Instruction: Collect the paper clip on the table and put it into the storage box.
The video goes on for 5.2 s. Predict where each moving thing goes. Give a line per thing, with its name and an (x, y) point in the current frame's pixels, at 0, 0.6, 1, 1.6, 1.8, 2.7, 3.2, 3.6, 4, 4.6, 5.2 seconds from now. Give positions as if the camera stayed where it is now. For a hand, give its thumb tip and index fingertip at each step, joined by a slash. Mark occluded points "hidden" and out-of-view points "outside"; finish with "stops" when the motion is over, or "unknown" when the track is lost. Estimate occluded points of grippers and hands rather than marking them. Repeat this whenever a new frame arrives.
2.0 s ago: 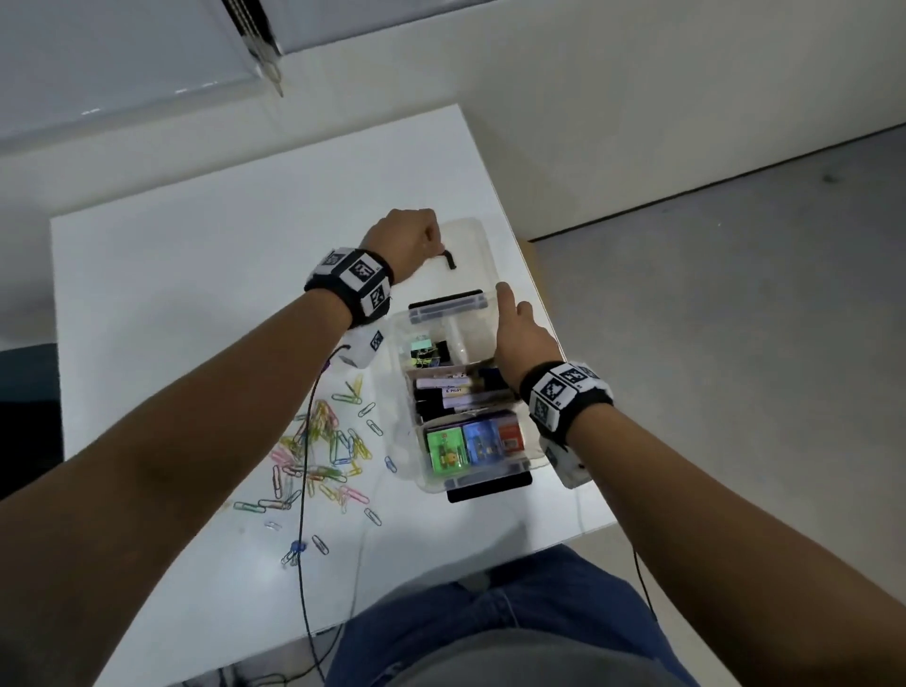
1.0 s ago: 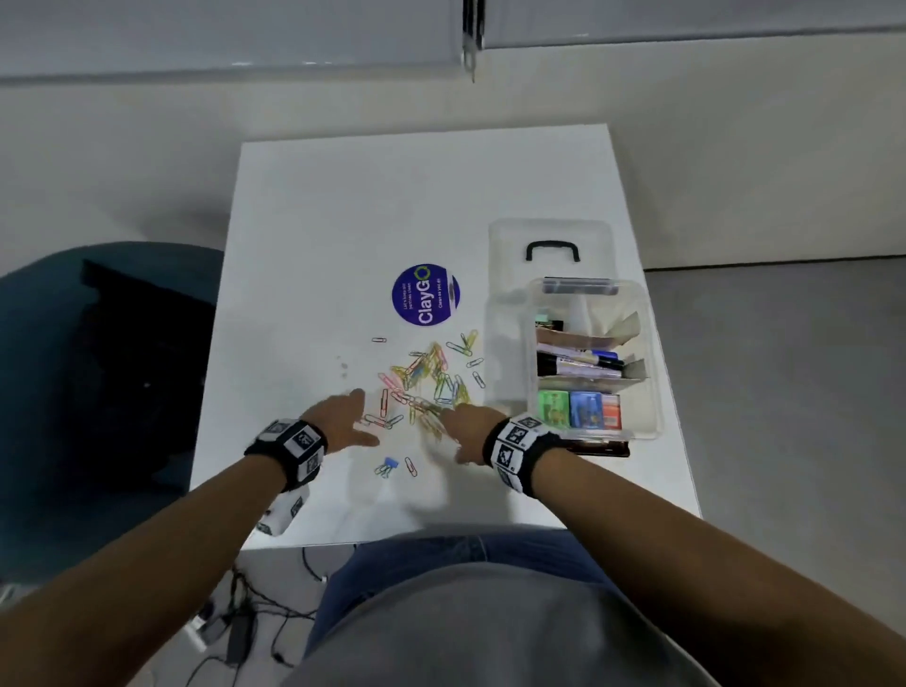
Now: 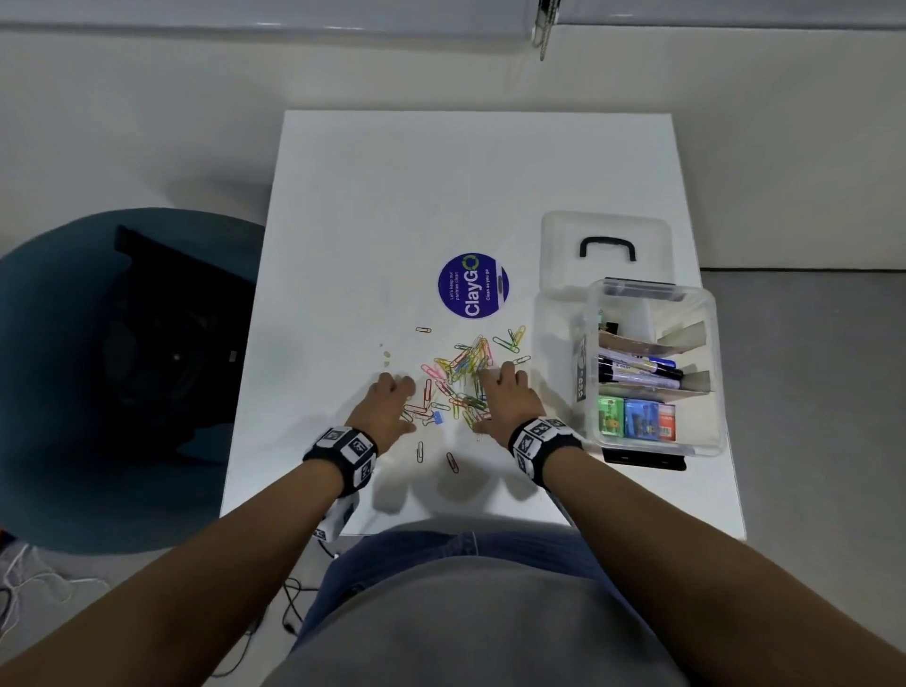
bunch of colorful paper clips: (456, 382) (465, 382) (526, 383) (526, 383) (511, 385) (465, 390) (512, 417) (508, 410) (501, 388) (509, 382) (471, 391)
left hand: (412, 428)/(409, 394) (402, 391)/(400, 389) (527, 332)/(528, 334) (663, 313)/(679, 301) (614, 299)/(622, 296) (443, 404)/(440, 392) (672, 315)/(672, 303) (651, 310)/(643, 292) (513, 268)/(508, 270) (479, 424)/(486, 363) (432, 371)/(413, 330)
right hand: (478, 427)/(486, 378) (513, 380)/(504, 373) (593, 313)/(595, 306) (704, 324)/(694, 305) (668, 321)/(657, 306) (496, 404)/(477, 379) (514, 400)/(522, 389) (528, 404)/(520, 401) (561, 327)/(555, 324) (687, 326)/(681, 312) (500, 373)/(513, 336)

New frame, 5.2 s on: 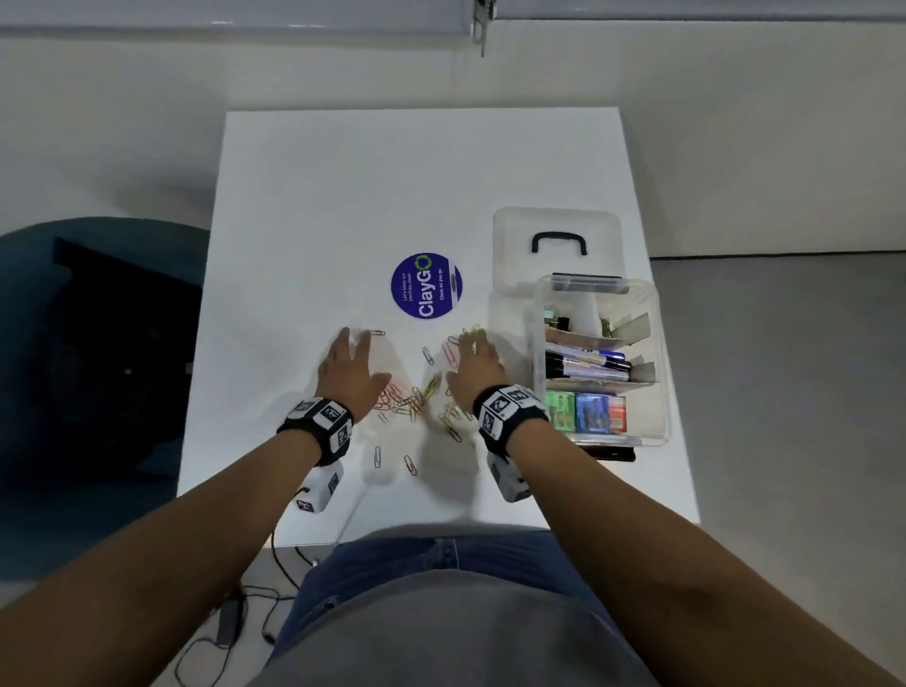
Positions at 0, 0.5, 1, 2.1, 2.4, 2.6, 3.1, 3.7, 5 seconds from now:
bunch of colorful paper clips: (419, 394) (407, 399) (421, 407) (433, 403) (598, 309) (645, 297) (482, 414) (431, 407) (552, 297)
left hand: (386, 375)/(366, 334) (382, 354)/(375, 317) (394, 450)/(392, 379) (413, 378)/(415, 376) (565, 324)/(568, 319) (616, 307)/(621, 304) (500, 285)/(513, 278) (409, 440)/(415, 381) (547, 309)/(545, 305)
right hand: (452, 373)/(465, 335) (458, 395)/(454, 365) (453, 452)/(445, 380) (486, 358)/(482, 354) (617, 310)/(616, 305) (650, 308)/(647, 304) (577, 318)/(566, 303) (477, 422)/(455, 386) (594, 302)/(601, 303)

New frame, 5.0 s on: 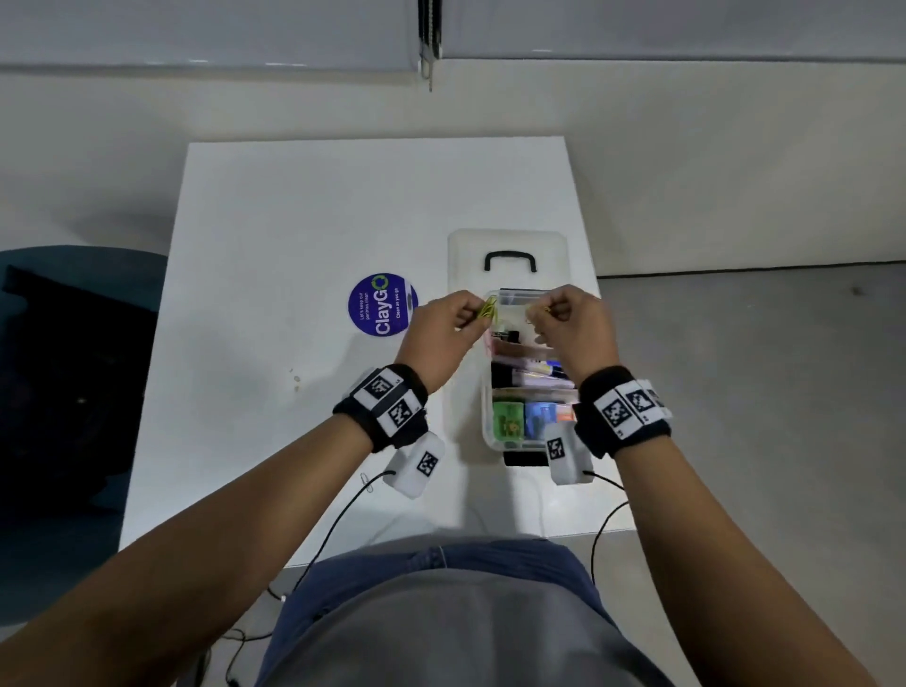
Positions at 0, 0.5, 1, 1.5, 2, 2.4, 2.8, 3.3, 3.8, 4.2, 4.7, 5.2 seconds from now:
bunch of colorful paper clips: (488, 309) (525, 325) (553, 338) (553, 338) (553, 338) (553, 338) (553, 338) (553, 338) (577, 302) (566, 318) (553, 338) (553, 338)
left hand: (484, 320)/(483, 317) (551, 324)/(565, 305) (378, 368)/(380, 365) (361, 487)/(354, 428) (347, 454)/(349, 440) (337, 445)/(334, 437) (340, 440)/(341, 429) (386, 397)/(386, 393) (571, 310)/(573, 303) (502, 318)/(510, 313) (333, 456)/(341, 444) (355, 431)/(354, 421)
right hand: (529, 313)/(534, 313) (589, 317)/(578, 305) (433, 380)/(414, 367) (429, 445)/(414, 412) (433, 412)/(427, 399) (370, 437)/(380, 396) (394, 418)/(386, 401) (429, 366)/(428, 364) (589, 307)/(588, 307) (543, 326)/(532, 316) (428, 433)/(420, 411) (399, 421)/(402, 409)

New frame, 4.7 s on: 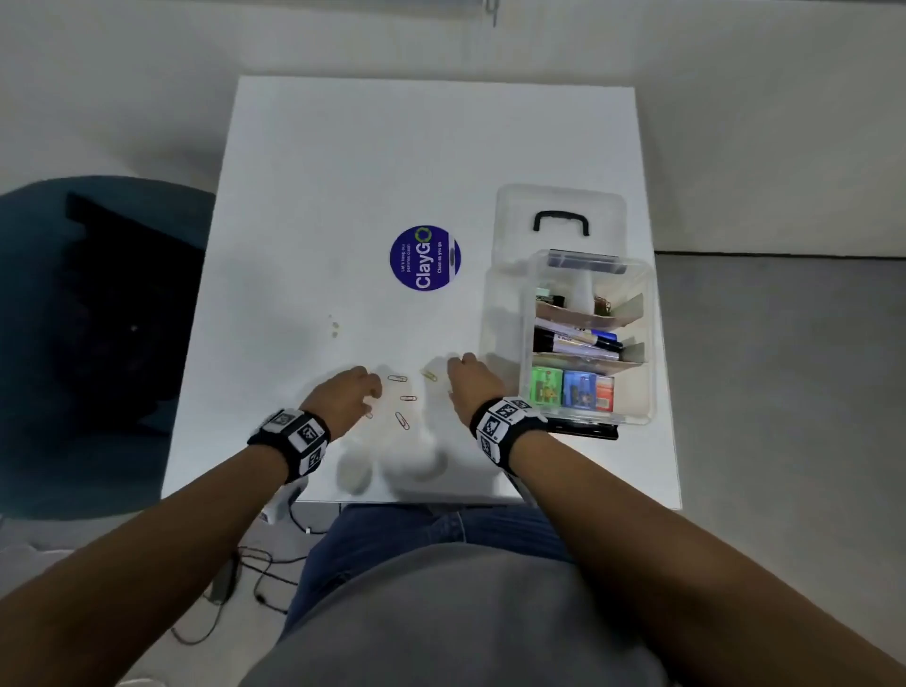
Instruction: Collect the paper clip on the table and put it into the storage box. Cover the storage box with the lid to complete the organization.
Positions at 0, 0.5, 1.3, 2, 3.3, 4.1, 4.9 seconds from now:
clear plastic storage box: (587, 339) (587, 339) (587, 339) (587, 339) (485, 313) (462, 326) (439, 346)
clear lid with black handle: (561, 228) (561, 228) (561, 228) (561, 228) (561, 226) (562, 239) (439, 319)
left hand: (366, 403)/(375, 393) (389, 381)/(390, 371) (391, 415)/(394, 408) (447, 364)/(441, 365) (411, 267)/(412, 256) (380, 273)/(387, 265) (361, 306)/(353, 301)
right hand: (462, 391)/(455, 369) (434, 376)/(437, 365) (423, 398)/(416, 389) (497, 319)/(496, 317) (589, 285)/(590, 269) (585, 296)/(576, 276) (507, 394)/(474, 377)

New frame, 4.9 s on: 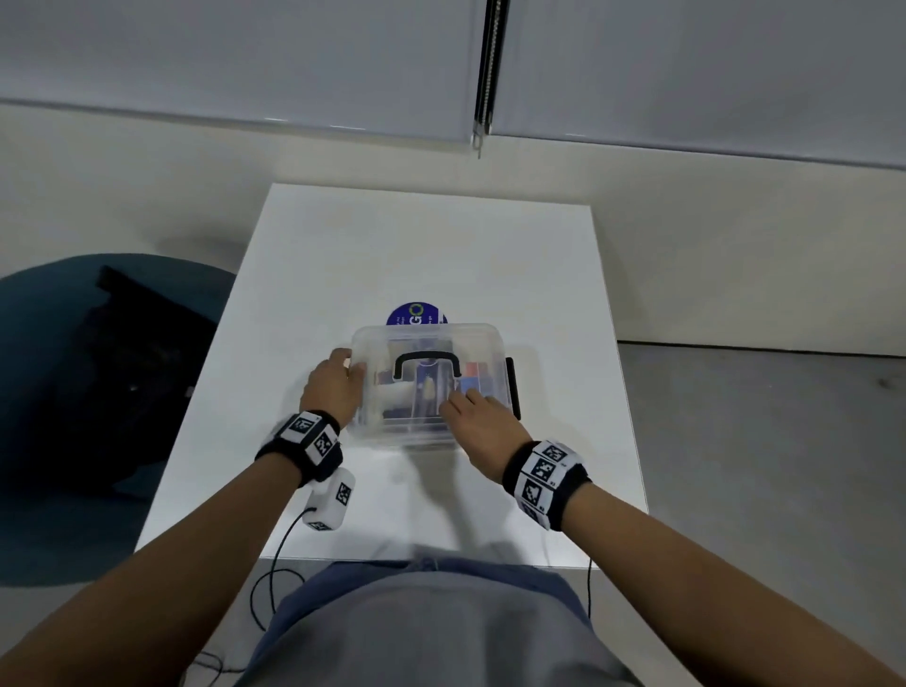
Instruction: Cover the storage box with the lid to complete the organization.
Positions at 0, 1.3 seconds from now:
right hand: (487, 438)/(458, 423) (478, 377)/(510, 372)

